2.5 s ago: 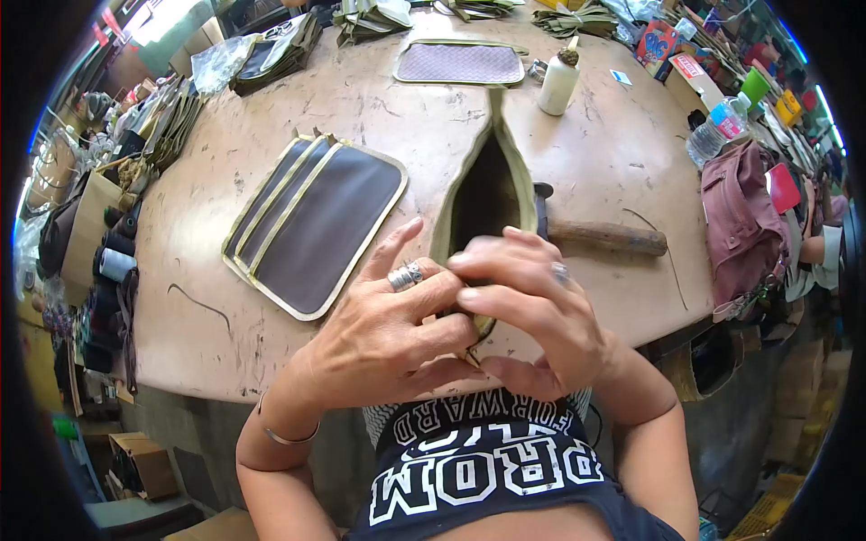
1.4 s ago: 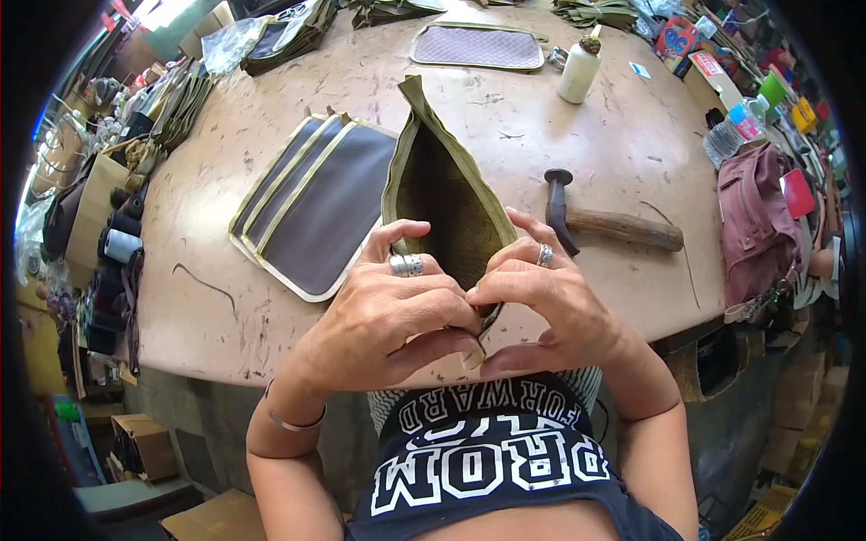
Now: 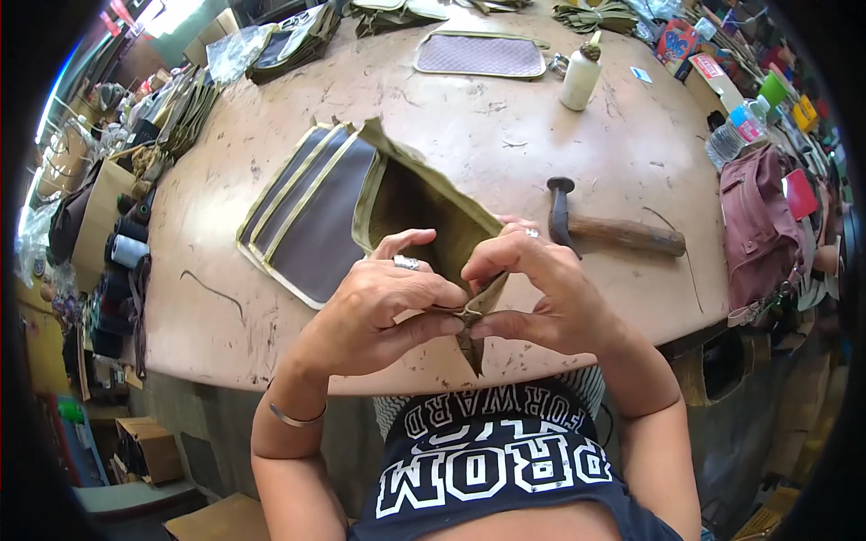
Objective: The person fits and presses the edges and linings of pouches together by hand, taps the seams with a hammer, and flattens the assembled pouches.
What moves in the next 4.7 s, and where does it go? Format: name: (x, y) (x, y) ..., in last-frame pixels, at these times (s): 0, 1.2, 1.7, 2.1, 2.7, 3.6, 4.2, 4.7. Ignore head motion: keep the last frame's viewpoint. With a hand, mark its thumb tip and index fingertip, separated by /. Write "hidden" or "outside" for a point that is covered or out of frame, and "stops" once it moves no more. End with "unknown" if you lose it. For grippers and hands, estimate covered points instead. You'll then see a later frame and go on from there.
beige pouch with olive lining and zipper: (433, 243) (407, 246) (461, 225) (457, 229) (460, 236) (460, 240) stops
left hand: (458, 328)/(458, 312) (462, 346)/(447, 320) (442, 300)/(428, 241) (442, 300)/(432, 254) (433, 284)/(433, 266) (444, 304)/(437, 266) (426, 310)/(440, 294) (439, 312)/(453, 298)
right hand: (474, 339)/(470, 272) (467, 333)/(460, 287) (485, 287)/(470, 247) (472, 279)/(463, 252) (476, 281)/(463, 263) (472, 281)/(474, 277) (479, 294)/(491, 287) (475, 295)/(482, 290)

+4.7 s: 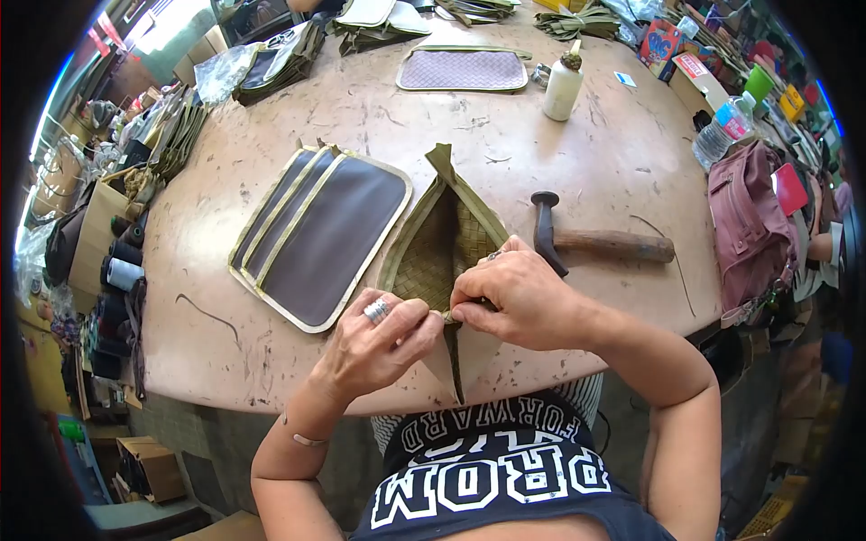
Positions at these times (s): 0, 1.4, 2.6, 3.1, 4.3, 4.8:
beige pouch with olive lining and zipper: (444, 268) (429, 280) (430, 281) (428, 281) (451, 361) (450, 361)
right hand: (459, 316)/(467, 311) (468, 318)/(470, 308) (478, 305)/(467, 294) (461, 306)/(462, 293) (495, 317)/(487, 310) (482, 318)/(481, 308)

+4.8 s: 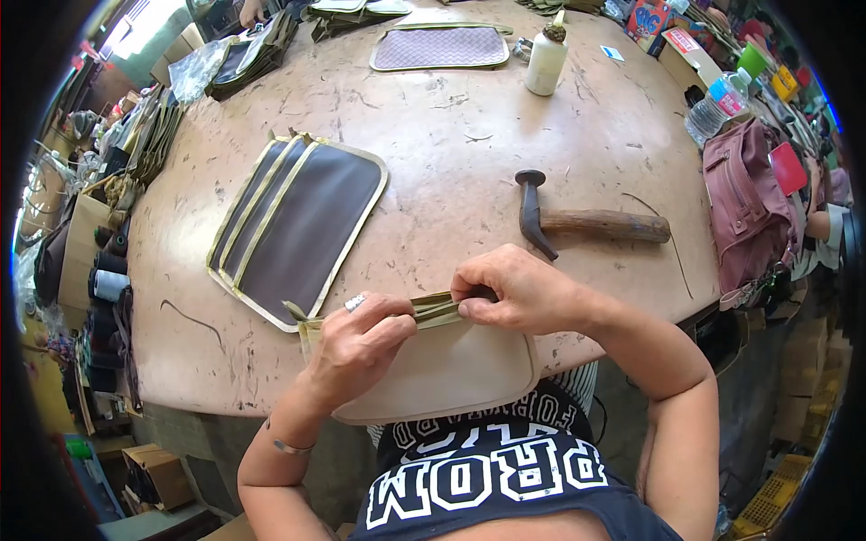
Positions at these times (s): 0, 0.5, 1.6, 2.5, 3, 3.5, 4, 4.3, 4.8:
beige pouch with olive lining and zipper: (433, 358) (440, 357) (437, 363) (435, 367) (436, 369) (441, 365) (356, 256) (357, 253) (351, 242)
left hand: (402, 332)/(410, 325) (416, 329)/(422, 317) (397, 333)/(408, 326) (384, 339)/(387, 334) (365, 349)/(371, 343) (371, 351)/(373, 345) (334, 324)/(326, 313) (328, 315)/(330, 304) (356, 349)/(335, 310)
right hand: (465, 310)/(464, 299) (458, 304)/(454, 297) (429, 317)/(432, 305) (420, 322)/(418, 312) (418, 322)/(416, 318) (403, 332)/(403, 323) (380, 268)/(374, 267) (369, 276)/(364, 268) (386, 280)/(378, 276)

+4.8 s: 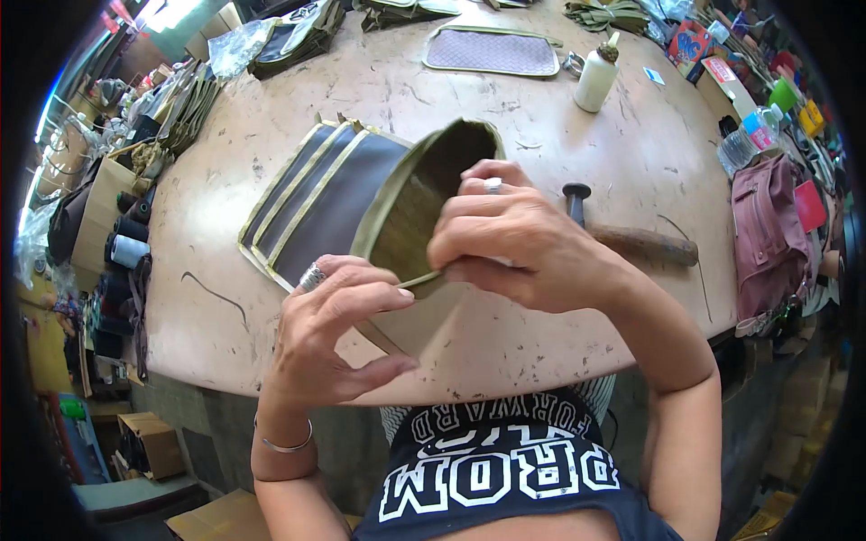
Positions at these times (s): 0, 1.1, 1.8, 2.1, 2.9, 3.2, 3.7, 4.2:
beige pouch with olive lining and zipper: (422, 233) (491, 242) (493, 270) (490, 254) (477, 248) (490, 283) (466, 265) (457, 240)
left hand: (410, 339)/(403, 298) (442, 299)/(414, 201) (461, 297)/(423, 230) (451, 285)/(427, 241) (439, 283)/(408, 246) (458, 283)/(421, 226) (427, 288)/(423, 254) (411, 289)/(424, 285)
right hand: (454, 273)/(447, 269) (460, 309)/(464, 235) (473, 234)/(465, 228) (477, 237)/(489, 218) (485, 272)/(467, 222) (448, 260)/(446, 224) (445, 232)/(441, 218) (465, 262)/(466, 244)

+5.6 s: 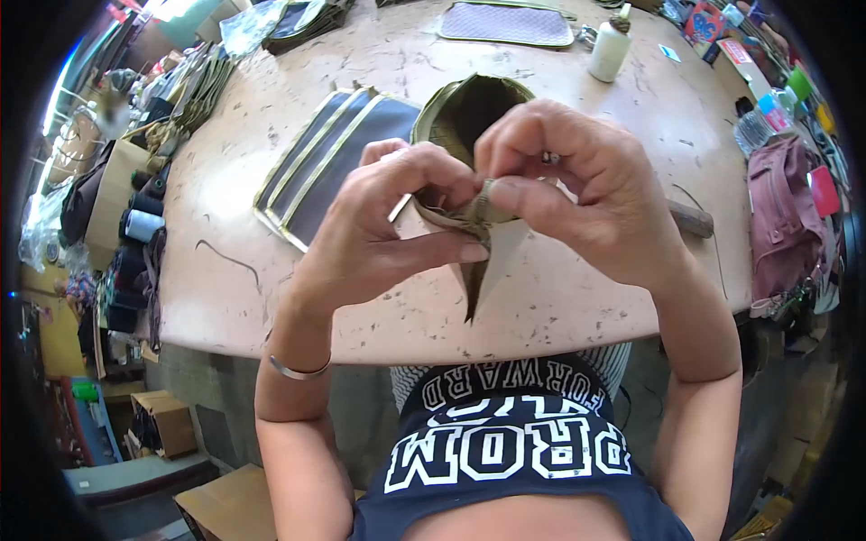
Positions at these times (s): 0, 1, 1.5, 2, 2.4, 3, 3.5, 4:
beige pouch with olive lining and zipper: (467, 183) (482, 166) (491, 164) (494, 162) (492, 164) (491, 172) (472, 173) (476, 172)
left hand: (477, 257)/(460, 199) (463, 256)/(450, 235) (454, 268)/(451, 243) (444, 248)/(452, 238) (447, 250)/(453, 237) (442, 267)/(446, 249) (428, 264)/(426, 235) (436, 262)/(428, 228)
right hand: (499, 190)/(500, 183) (483, 203)/(459, 206) (477, 233)/(460, 226) (468, 239)/(462, 238) (477, 251)/(474, 244) (467, 257)/(469, 241) (496, 239)/(498, 232) (456, 258)/(461, 241)

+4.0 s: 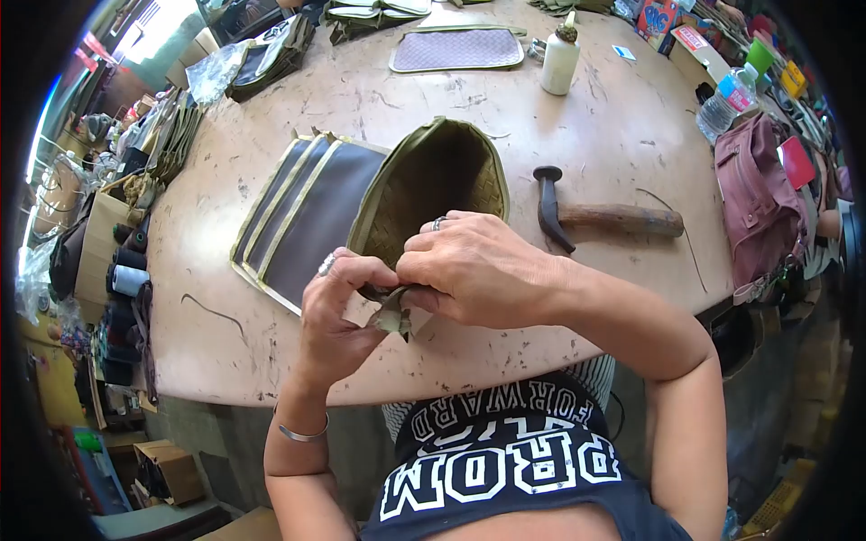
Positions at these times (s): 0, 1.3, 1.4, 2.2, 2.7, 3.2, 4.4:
beige pouch with olive lining and zipper: (426, 216) (472, 304) (471, 307) (473, 361) (452, 361) (457, 354) (481, 357)
left hand: (400, 306)/(386, 278) (468, 346)/(485, 333) (466, 348)/(485, 334) (444, 372)/(466, 350) (443, 339)/(462, 325) (452, 332)/(467, 312) (426, 330)/(443, 316)
right hand: (416, 302)/(419, 285) (519, 313)/(512, 303) (523, 314)/(518, 305) (521, 328)/(511, 319) (507, 316)/(498, 306) (493, 312)/(492, 298) (498, 299)/(495, 291)

